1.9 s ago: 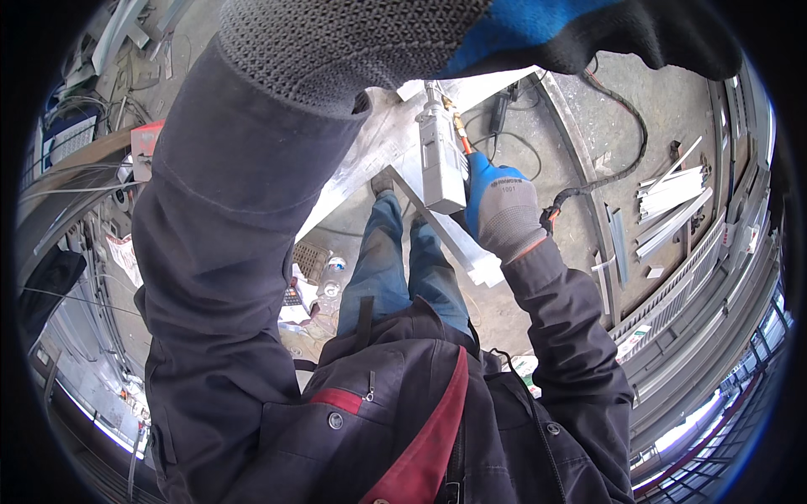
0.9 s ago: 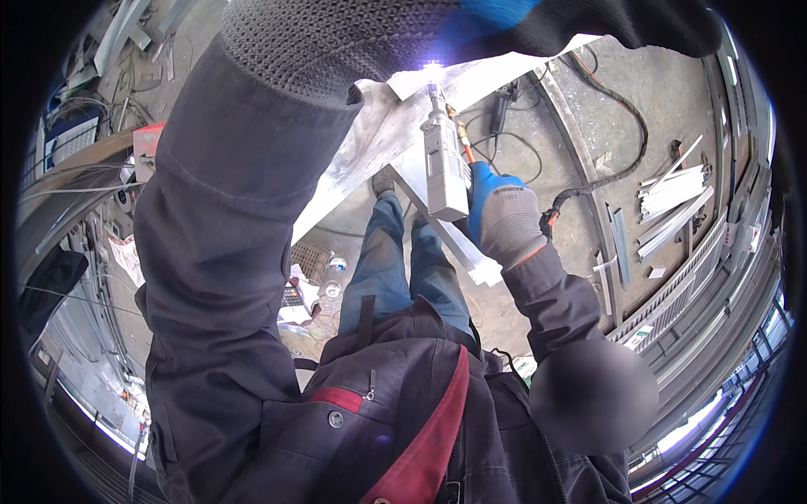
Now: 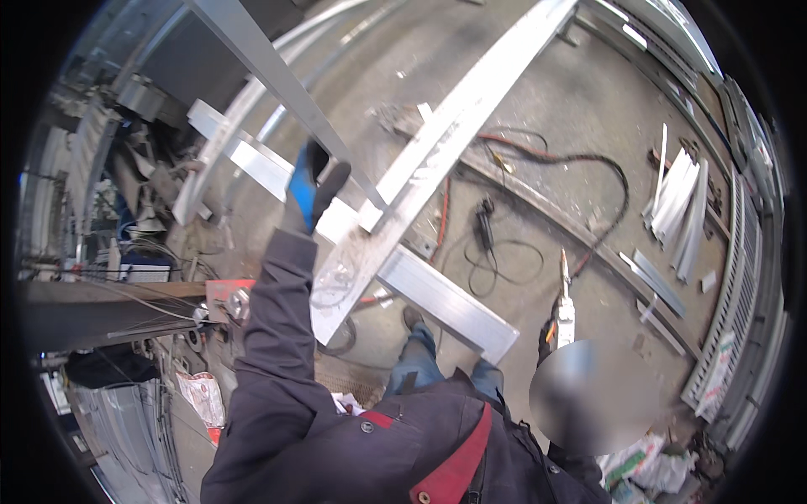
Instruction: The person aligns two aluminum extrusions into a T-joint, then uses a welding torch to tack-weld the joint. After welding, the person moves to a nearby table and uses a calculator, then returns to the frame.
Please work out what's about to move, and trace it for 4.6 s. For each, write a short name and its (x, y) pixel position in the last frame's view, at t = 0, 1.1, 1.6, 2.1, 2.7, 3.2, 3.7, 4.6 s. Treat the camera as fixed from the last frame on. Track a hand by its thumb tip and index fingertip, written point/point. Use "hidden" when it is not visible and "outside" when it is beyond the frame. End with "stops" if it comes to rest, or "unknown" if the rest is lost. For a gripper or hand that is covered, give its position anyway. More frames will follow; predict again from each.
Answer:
silver handheld welding torch: (564, 319) (673, 388) (759, 331) (760, 250) (751, 177) (719, 87) (689, 21) outside
left hand: (343, 169)/(326, 137) (570, 409)/(570, 388) (700, 390)/(704, 361) (750, 332)/(739, 328) (714, 138)/(708, 141) (681, 66)/(678, 69) (648, 30)/(647, 36) outside
right hand: (544, 360)/(557, 355) (650, 403)/(657, 392) (758, 341)/(752, 320) (756, 291)/(743, 284) (752, 198)/(743, 194) (724, 94)/(715, 95) (698, 33)/(689, 34) outside

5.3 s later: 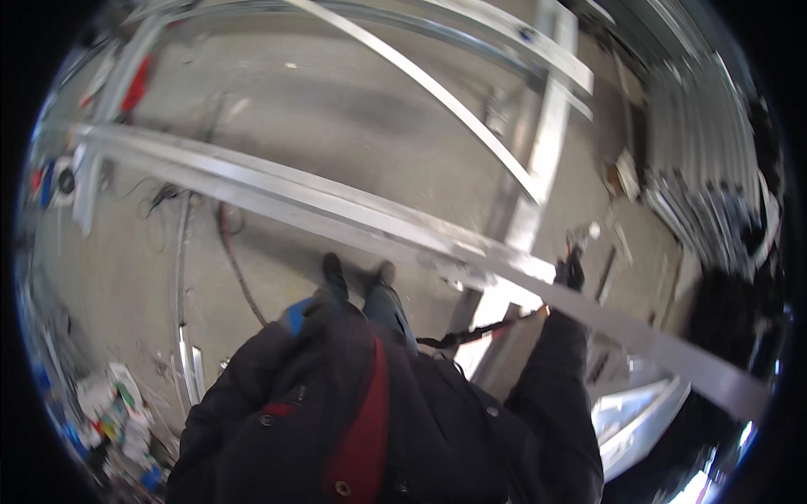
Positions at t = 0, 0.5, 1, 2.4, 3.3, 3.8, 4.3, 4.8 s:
silver handheld welding torch: (577, 246) (552, 237) (510, 281) hidden hidden hidden hidden hidden
left hand: (326, 312)/(329, 302) (335, 327)/(336, 317) (339, 315)/(338, 308) (215, 327)/(227, 323) (121, 325)/(118, 308) (96, 310)/(99, 304) (66, 319)/(58, 305) (56, 308)/(59, 305)
right hand: (570, 266)/(570, 260) (553, 238)/(556, 238) (529, 222)/(535, 223) (285, 282)/(296, 274) (207, 249)/(220, 249) (170, 224)/(181, 223) (101, 283)/(107, 281) (100, 257)/(106, 255)

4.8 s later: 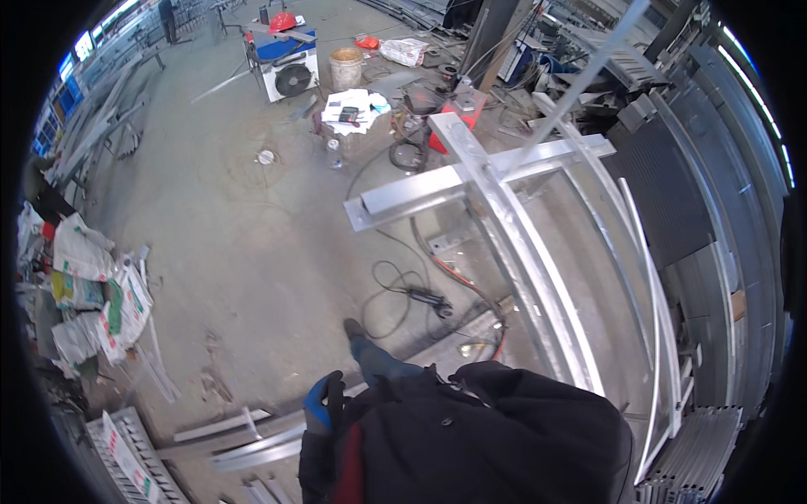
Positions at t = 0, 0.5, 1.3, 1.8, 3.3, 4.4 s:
left hand: (338, 383)/(337, 373) (266, 223)/(269, 220) (284, 101)/(285, 106) (308, 92)/(309, 96) (333, 106)/(332, 105) (325, 108)/(321, 111)
right hand: (437, 366)/(443, 371) (364, 222)/(370, 233) (352, 181)/(350, 191) (351, 124)/(351, 133) (320, 136)/(327, 140) (319, 135)/(327, 139)

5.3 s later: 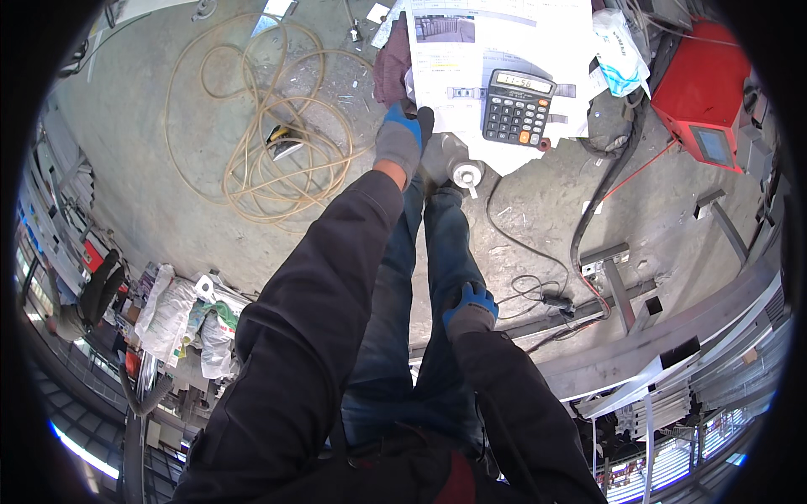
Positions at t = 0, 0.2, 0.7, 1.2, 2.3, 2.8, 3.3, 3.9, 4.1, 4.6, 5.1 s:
left hand: (429, 111)/(417, 108) (424, 111)/(420, 111) (436, 113)/(428, 115) (440, 109)/(435, 107) (431, 110)/(432, 108) (429, 111)/(429, 109) (427, 113)/(427, 111) (425, 113)/(426, 110) (426, 113)/(424, 108) (404, 161)/(413, 163) (382, 300)/(384, 278)

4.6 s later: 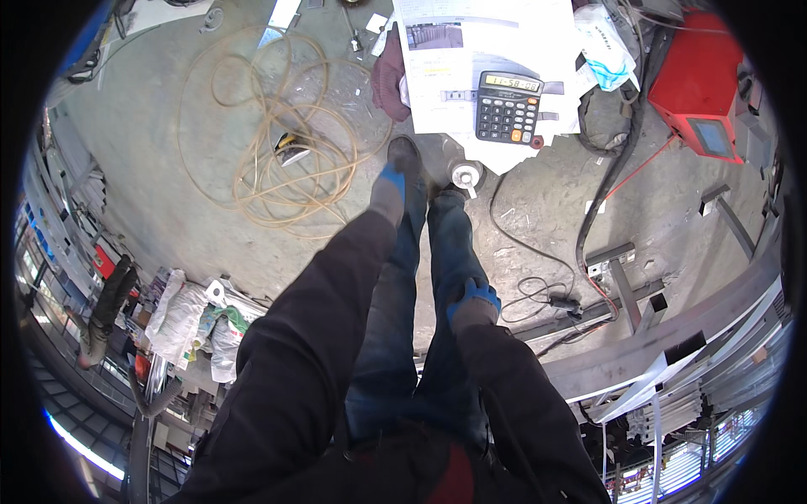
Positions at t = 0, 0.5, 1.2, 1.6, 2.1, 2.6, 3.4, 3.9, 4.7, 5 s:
left hand: (404, 164)/(413, 166) (385, 298)/(387, 277) (395, 311)/(398, 285) (394, 305)/(401, 275) (398, 301)/(401, 269) (401, 300)/(400, 266) stops

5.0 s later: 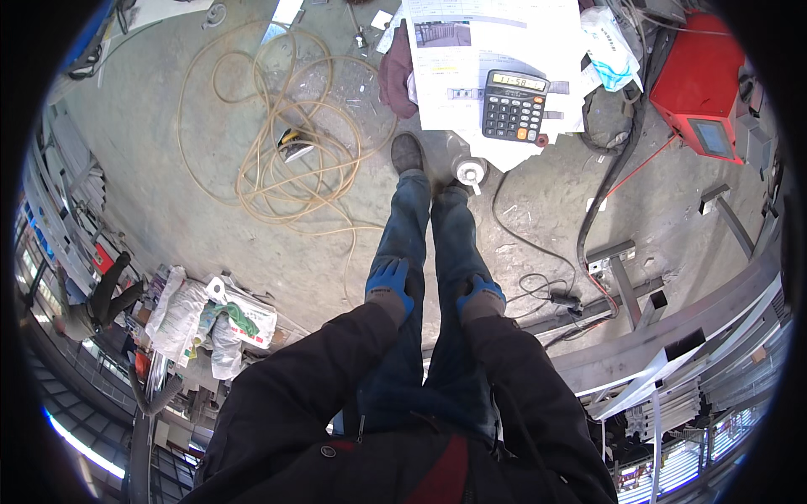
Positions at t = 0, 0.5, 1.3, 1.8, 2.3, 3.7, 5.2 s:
black desktop calculator: (514, 107) (514, 107) (514, 107) (514, 107) (514, 107) (514, 107) (511, 272)
left hand: (406, 292)/(404, 258) (403, 291)/(403, 258) (404, 225)/(406, 220) (426, 370)/(450, 358) (455, 490)/(461, 477) (430, 376)/(435, 353) (413, 319)/(411, 290)
right hand: (465, 292)/(476, 274) (464, 290)/(476, 273) (507, 354)/(491, 350) (400, 368)/(393, 366) (400, 397)/(395, 390) (476, 371)/(475, 369) (578, 288)/(584, 269)

